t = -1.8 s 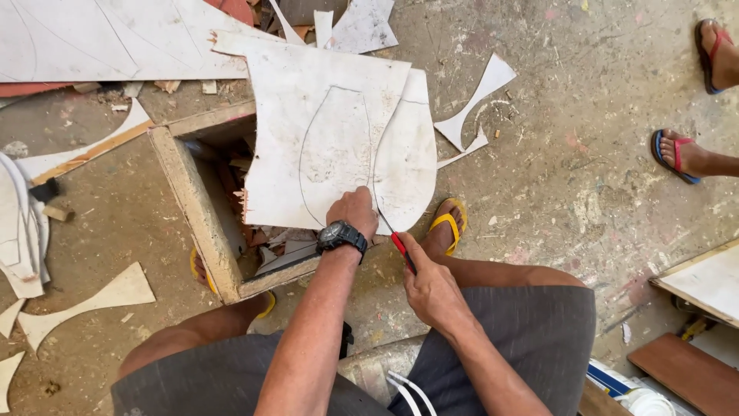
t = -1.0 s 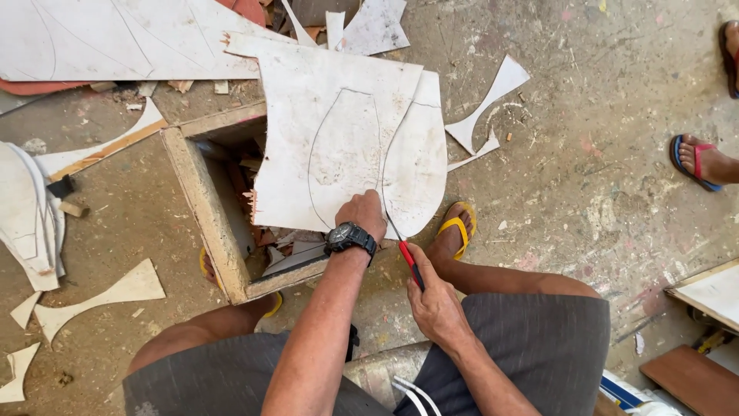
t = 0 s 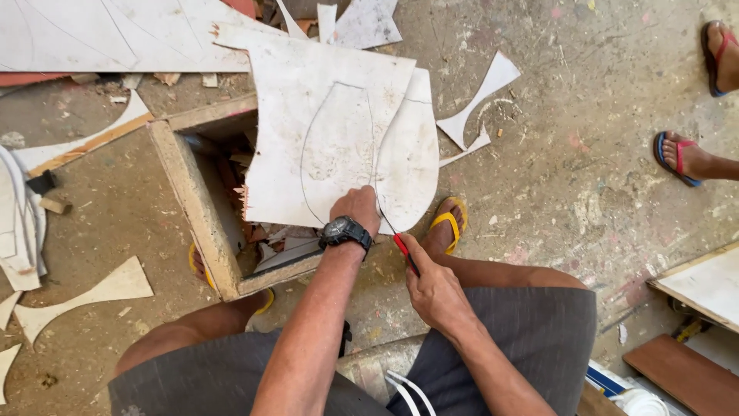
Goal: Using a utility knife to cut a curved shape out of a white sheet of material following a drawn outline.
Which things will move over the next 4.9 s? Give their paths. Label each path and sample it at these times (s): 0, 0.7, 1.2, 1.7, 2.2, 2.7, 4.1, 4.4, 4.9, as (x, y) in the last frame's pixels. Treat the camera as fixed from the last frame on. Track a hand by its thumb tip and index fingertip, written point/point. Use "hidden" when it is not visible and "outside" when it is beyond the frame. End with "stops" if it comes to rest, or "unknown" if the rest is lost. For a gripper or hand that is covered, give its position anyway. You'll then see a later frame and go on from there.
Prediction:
red and black handled saw knife: (401, 244) (426, 283) (404, 262) (400, 252) (405, 260) (394, 240) stops
white sheet with drawn outline: (324, 134) (323, 131) (325, 136) (332, 127) (330, 124) (330, 122) (332, 123) (334, 118) (335, 116)
right hand: (410, 273)/(401, 236) (438, 316)/(424, 269) (411, 294)/(408, 250) (405, 284)/(404, 244) (415, 288)/(403, 250) (399, 272)/(397, 230) (395, 273)/(393, 231) (389, 272)/(391, 228) (397, 275)/(397, 234)

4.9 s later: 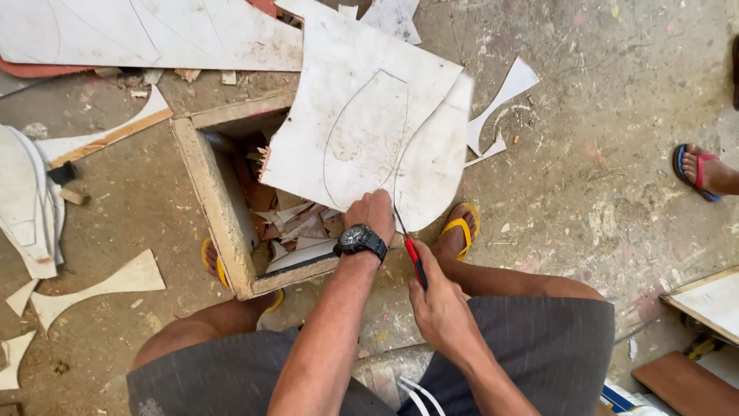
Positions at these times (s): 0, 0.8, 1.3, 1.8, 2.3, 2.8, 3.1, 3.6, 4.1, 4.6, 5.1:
red and black handled saw knife: (411, 248) (412, 251) (411, 253) (403, 233) (422, 271) (415, 247) (409, 250) (402, 246) (406, 245) (403, 236) (422, 277)
left hand: (376, 212)/(382, 215) (382, 214)/(381, 214) (388, 215)/(381, 213) (389, 217)/(378, 214) (383, 215)/(381, 218) (392, 218)/(384, 214) (380, 211)/(381, 213) (378, 210)/(379, 214) (373, 205)/(378, 208) (381, 210)/(380, 213) (378, 208)/(379, 215)
right hand: (414, 282)/(414, 240) (417, 279)/(417, 239) (415, 284)/(418, 243) (403, 263)/(404, 224) (425, 303)/(426, 264) (425, 276)/(417, 233) (413, 281)/(415, 240) (400, 275)/(406, 235) (411, 277)/(411, 237) (401, 265)/(405, 229) (428, 307)/(428, 266)

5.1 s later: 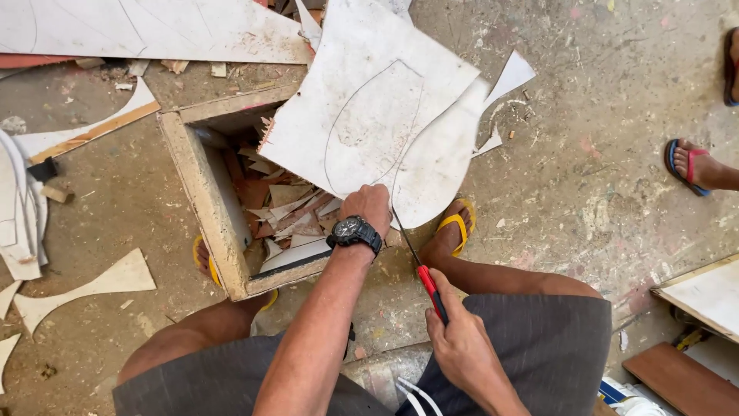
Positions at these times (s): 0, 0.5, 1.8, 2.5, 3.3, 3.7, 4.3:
red and black handled saw knife: (425, 278) (407, 244) (412, 250) (415, 254) (410, 250) (413, 248) (407, 243)
left hand: (377, 207)/(379, 214) (378, 209)/(378, 211) (385, 216)/(378, 211) (386, 209)/(382, 214) (378, 211)/(377, 215) (388, 204)/(387, 210) (394, 205)/(392, 210)
right hand: (432, 310)/(430, 267) (409, 274)/(412, 236) (413, 283)/(413, 239) (418, 287)/(418, 247) (412, 282)/(413, 239) (417, 278)/(417, 237) (403, 269)/(413, 227)

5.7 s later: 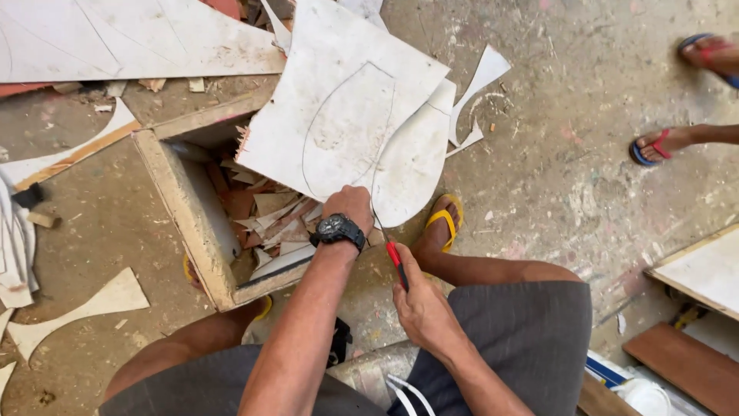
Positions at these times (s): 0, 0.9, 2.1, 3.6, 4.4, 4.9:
white sheet with drawn outline: (339, 112) (339, 113) (360, 110) (361, 108) stops
white oval cutout piece: (412, 158) (412, 161) (427, 171) stops
right hand: (397, 287)/(399, 243) (403, 279)/(399, 237) (386, 272)/(393, 236) (390, 267)/(392, 231) (387, 267)/(391, 229) (386, 274)/(391, 232)

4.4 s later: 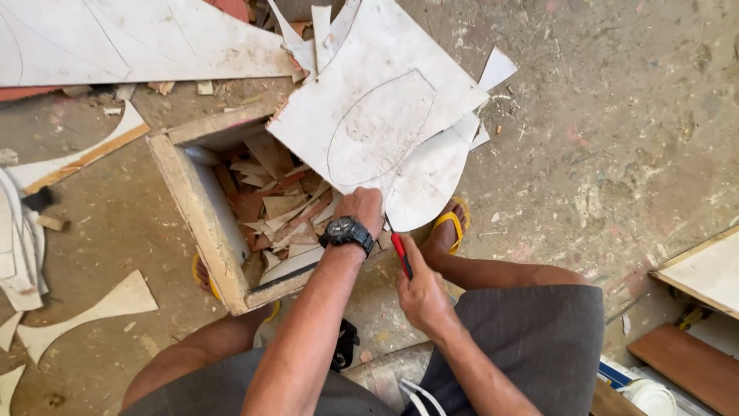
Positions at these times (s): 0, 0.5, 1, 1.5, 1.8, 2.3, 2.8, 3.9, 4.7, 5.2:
red and black handled saw knife: (397, 244) (394, 248) (397, 251) (392, 250) (393, 249) (436, 232) (412, 212) (440, 242) (414, 255) (410, 252)
white sheet with drawn outline: (372, 109) (372, 104) (368, 101) (307, 120) (216, 118) (200, 158) (195, 164) stops
white oval cutout piece: (431, 176) (431, 175) (430, 175) (402, 180) hidden hidden hidden (354, 238) (323, 265) (318, 266)
left hand: (375, 215)/(371, 218) (378, 215)/(369, 217) (347, 182)/(320, 191) (338, 205)/(340, 197) (267, 207)/(264, 204) (239, 240)/(247, 244) (285, 249)/(300, 253) (331, 254)/(321, 226) (323, 220)/(312, 223) (350, 207)/(337, 191)
right hand: (396, 270)/(399, 231) (394, 276)/(399, 234) (402, 283)/(402, 238) (397, 281)/(395, 236) (401, 284)/(399, 238) (425, 259)/(441, 229) (398, 239)/(392, 226) (430, 279)/(461, 230) (415, 285)/(425, 246) (412, 281)/(421, 247)

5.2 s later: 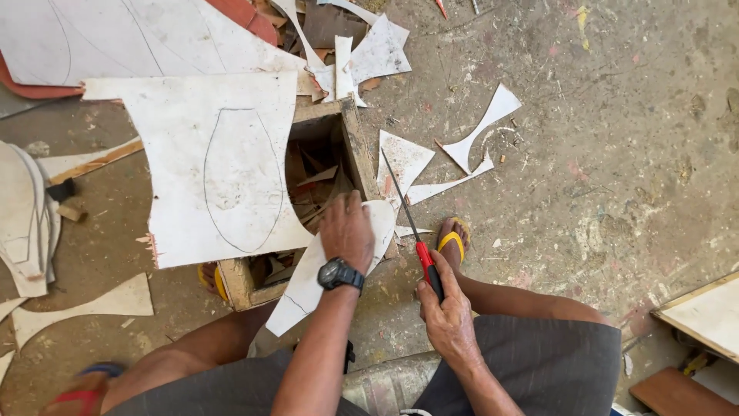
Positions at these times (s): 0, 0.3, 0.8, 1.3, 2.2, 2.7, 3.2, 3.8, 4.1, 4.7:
red and black handled saw knife: (423, 254) (425, 253) (415, 255) (413, 257) (415, 257) (417, 260) (422, 259) (417, 268) (419, 268) (409, 241)
white oval cutout piece: (329, 263) (318, 268) (317, 268) (314, 267) (310, 265) (305, 260) stops
left hand: (366, 209)/(354, 192) (376, 205)/(356, 209) (384, 204)/(369, 206) (384, 205)/(369, 201) (388, 254)/(381, 202) (385, 257)/(391, 218) stops
right hand: (423, 283)/(433, 251) (424, 282)/(431, 251) (416, 284)/(423, 250) (416, 284)/(419, 247) (416, 284)/(417, 247) (420, 289)/(422, 249) (423, 287)/(428, 249) (420, 296)/(422, 258) (423, 294)/(425, 256) (408, 266)/(406, 230)

